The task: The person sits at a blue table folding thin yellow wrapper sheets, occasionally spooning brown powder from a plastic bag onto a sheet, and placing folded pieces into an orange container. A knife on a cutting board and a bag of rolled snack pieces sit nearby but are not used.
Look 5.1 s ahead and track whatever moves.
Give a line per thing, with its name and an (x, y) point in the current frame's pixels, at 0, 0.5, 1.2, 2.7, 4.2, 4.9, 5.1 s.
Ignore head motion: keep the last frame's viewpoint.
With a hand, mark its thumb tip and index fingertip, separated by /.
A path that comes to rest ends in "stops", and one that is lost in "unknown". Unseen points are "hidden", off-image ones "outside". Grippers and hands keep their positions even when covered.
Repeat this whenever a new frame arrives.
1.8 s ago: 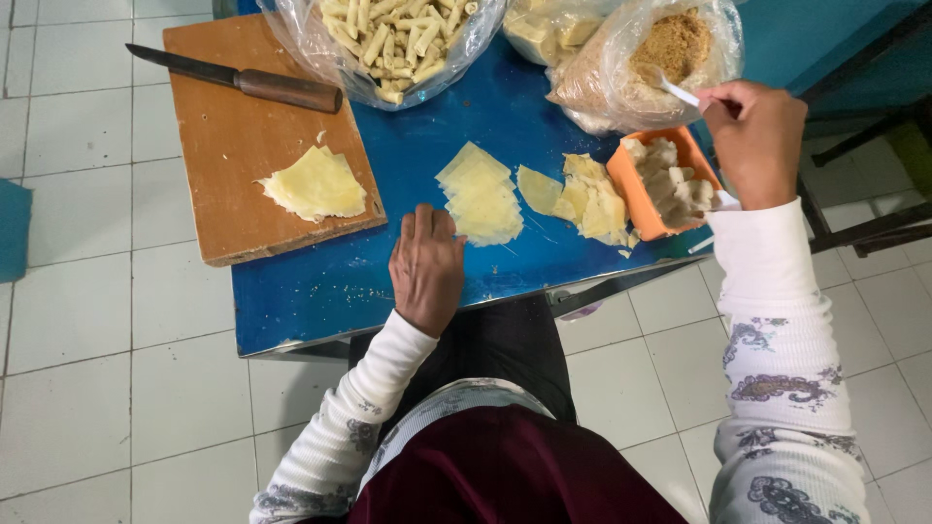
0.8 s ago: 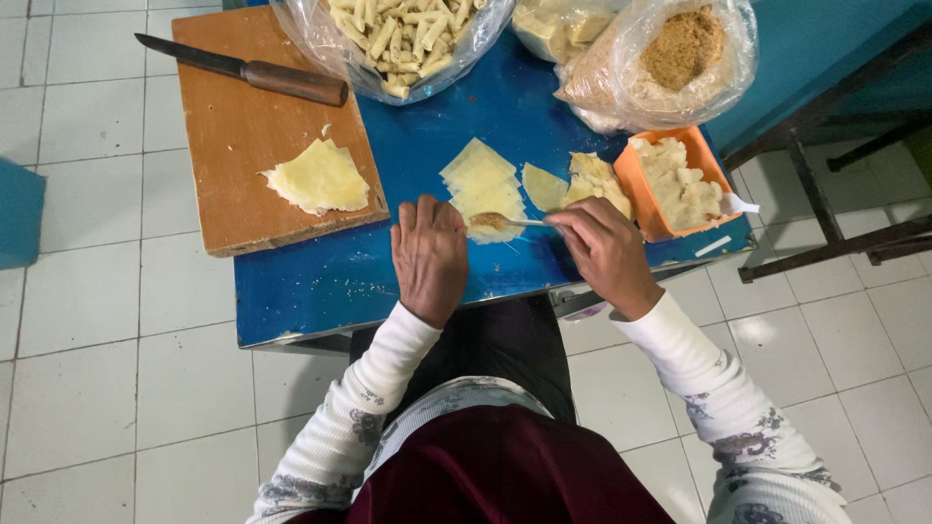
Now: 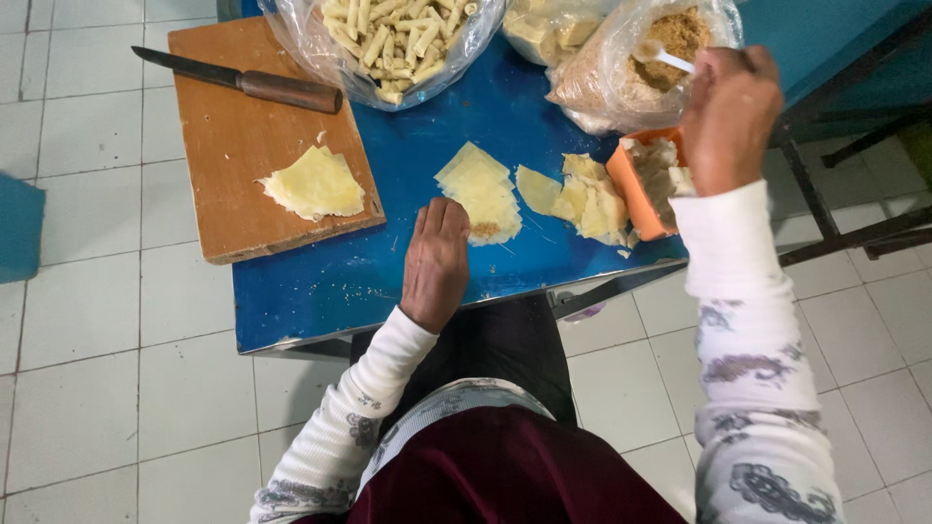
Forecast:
left hand: (457, 225)/(459, 227) (462, 226)/(461, 225) (476, 230)/(474, 218) (479, 228)/(474, 216) (459, 249)/(471, 212) (465, 257)/(480, 223) (462, 259)/(481, 230)
right hand: (705, 73)/(700, 57) (516, 229)/(524, 214) (510, 237)/(506, 225) (487, 222)/(491, 211) (508, 217)/(480, 186) (521, 226)/(485, 197) (517, 204)/(476, 177)

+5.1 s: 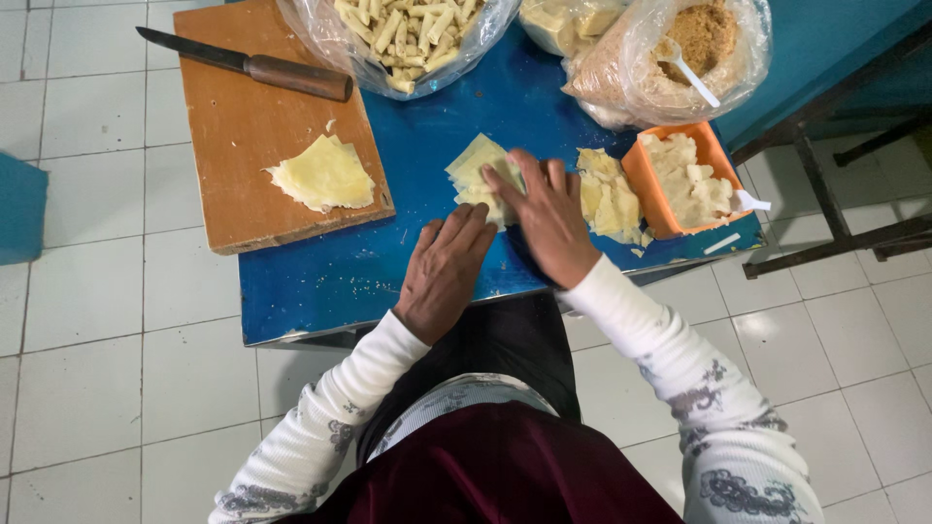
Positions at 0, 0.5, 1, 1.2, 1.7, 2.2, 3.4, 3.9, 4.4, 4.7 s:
white plastic spoon: (687, 71) (687, 71) (686, 71) (686, 70) (697, 63) (714, 68) (516, 210) (722, 39) (708, 56) (708, 56)
thin yellow wrapper sheet: (492, 196) (486, 161) hidden hidden hidden hidden hidden hidden hidden hidden
left hand: (470, 254)/(491, 224) (476, 256)/(498, 228) (462, 222)/(460, 204) (469, 215)/(452, 197) (468, 209)/(460, 206) (464, 213)/(458, 195) (472, 207)/(467, 182) (484, 232)/(480, 193) (477, 215)/(483, 194) (474, 213)/(484, 198)
right hand: (527, 199)/(486, 170) (472, 149)/(450, 103) (675, 27)/(669, 11) (700, 88)/(708, 69) (736, 76)/(729, 69) (757, 84)/(748, 72) (572, 210)/(563, 204) (753, 50)/(748, 39) (526, 226)/(530, 199) (528, 206)/(515, 186)

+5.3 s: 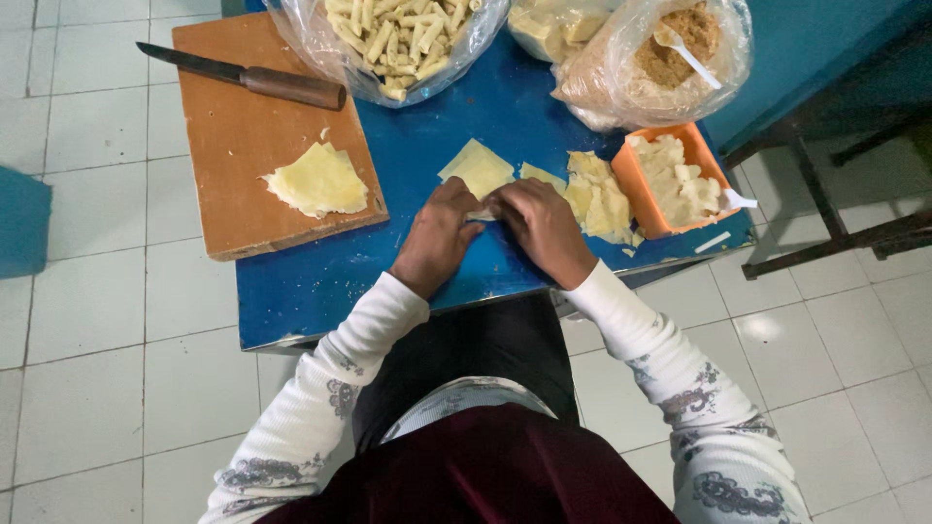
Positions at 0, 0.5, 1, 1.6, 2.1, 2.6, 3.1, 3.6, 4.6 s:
white plastic spoon: (686, 55) (686, 55) (686, 55) (686, 55) (686, 55) (686, 55) (680, 55) (672, 74) (619, 118)
thin yellow wrapper sheet: (485, 210) (482, 212) (482, 210) (485, 200) (476, 180) hidden hidden hidden hidden
left hand: (477, 221)/(480, 208) (481, 211)/(477, 207) (474, 207)/(475, 202) (468, 219)/(470, 201) (481, 249)/(486, 214) (482, 263)/(472, 204) (480, 223)/(474, 215) (605, 210)/(600, 191) (481, 210)/(492, 158)
right hand: (493, 208)/(491, 199) (489, 213)/(492, 204) (486, 211)/(490, 201) (504, 214)/(489, 188) (473, 177)/(451, 116) unknown

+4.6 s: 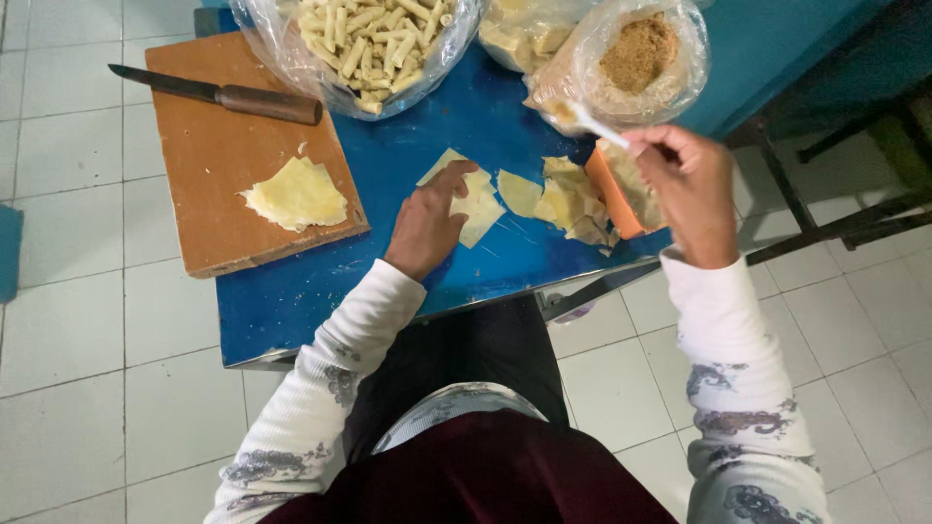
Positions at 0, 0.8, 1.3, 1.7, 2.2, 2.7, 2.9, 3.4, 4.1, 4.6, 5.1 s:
white plastic spoon: (590, 124) (494, 213) (653, 78) (666, 79) (507, 204) (506, 211) (592, 131) (639, 76) stops
left hand: (463, 218)/(471, 167) (444, 219)/(428, 207) (436, 207)/(437, 204) (442, 209)/(440, 201) (446, 211)/(436, 194) (450, 209)/(440, 188) (454, 208)/(446, 186) (458, 214)/(450, 195) (471, 228)/(470, 191) (474, 249)/(465, 207) (455, 200)/(460, 199)
right hand: (634, 149)/(627, 140) (543, 214)/(541, 208) (686, 70)/(678, 66) (708, 90)/(704, 79) (553, 211)/(548, 203) (556, 217)/(548, 208) (644, 157)/(638, 147) (542, 193)/(532, 180) (506, 212)/(496, 187) (489, 216)/(488, 208) (482, 212)/(479, 202)

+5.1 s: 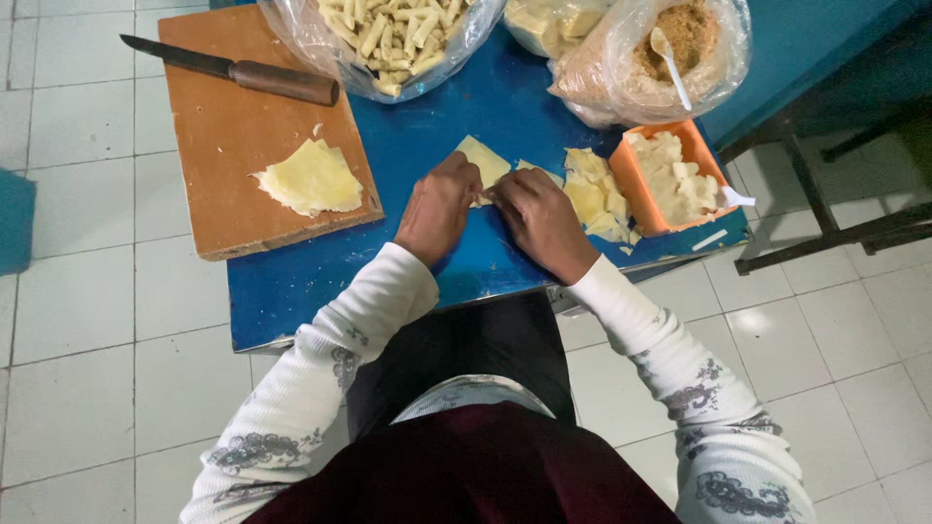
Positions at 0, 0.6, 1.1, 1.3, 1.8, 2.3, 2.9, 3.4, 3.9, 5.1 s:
white plastic spoon: (671, 65) (671, 65) (671, 65) (671, 65) (671, 65) (671, 65) (671, 65) (673, 67) (675, 76) (506, 186)
thin yellow wrapper sheet: (484, 195) (480, 198) (479, 197) (480, 193) (480, 189) (474, 163) (463, 64) hidden hidden hidden
left hand: (470, 189)/(475, 188) (473, 188)/(476, 183) (482, 190)/(474, 185) (477, 197)/(474, 181) (474, 194)/(470, 176) (474, 226)/(479, 193) (473, 230)/(479, 194) (474, 227)/(483, 200) (461, 196)/(440, 177) (453, 187)/(450, 178)
right hand: (497, 202)/(494, 192) (491, 206)/(495, 192) (485, 198)/(492, 185) (488, 196)/(491, 184) (500, 195)/(491, 176) (504, 163)/(467, 135) (451, 30)/outside (688, 65)/(696, 55) (688, 75)/(681, 66) (540, 195)/(534, 186)

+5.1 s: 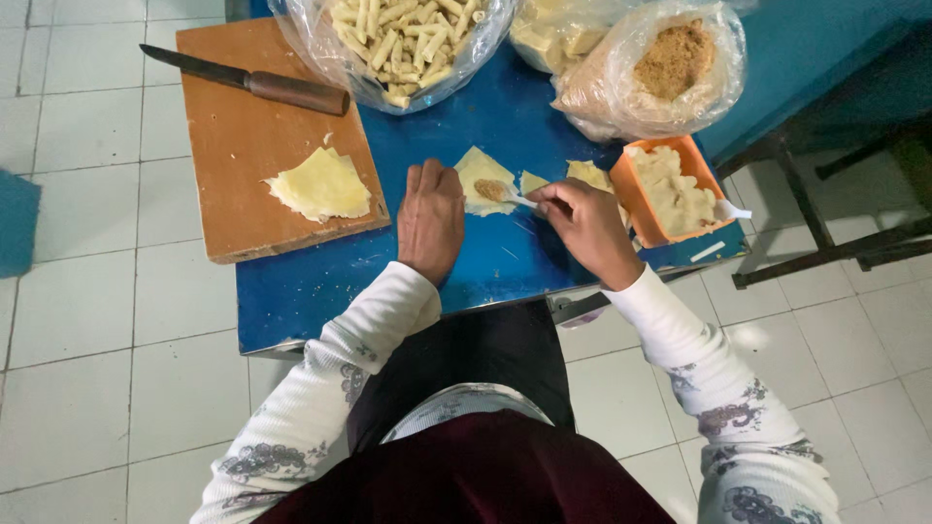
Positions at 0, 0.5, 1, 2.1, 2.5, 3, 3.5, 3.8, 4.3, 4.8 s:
white plastic spoon: (508, 196) (510, 199) (692, 69) (693, 82) stops
left hand: (457, 197)/(453, 188) (465, 189)/(458, 188) (475, 188)/(467, 181) (485, 219)/(480, 191) (485, 221)/(481, 193) (482, 179)/(481, 180) (480, 192)/(478, 189) (480, 191)/(480, 185) (486, 180)/(478, 180) (474, 203)/(480, 182)
right hand: (542, 206)/(536, 197) (547, 217)/(533, 202) (721, 85)/(715, 66) (515, 200)/(518, 187) (510, 214)/(501, 200) (491, 185)/(495, 176) (489, 205)/(494, 194) (488, 196)/(492, 188) (486, 189)/(491, 180) (485, 189)/(488, 180)

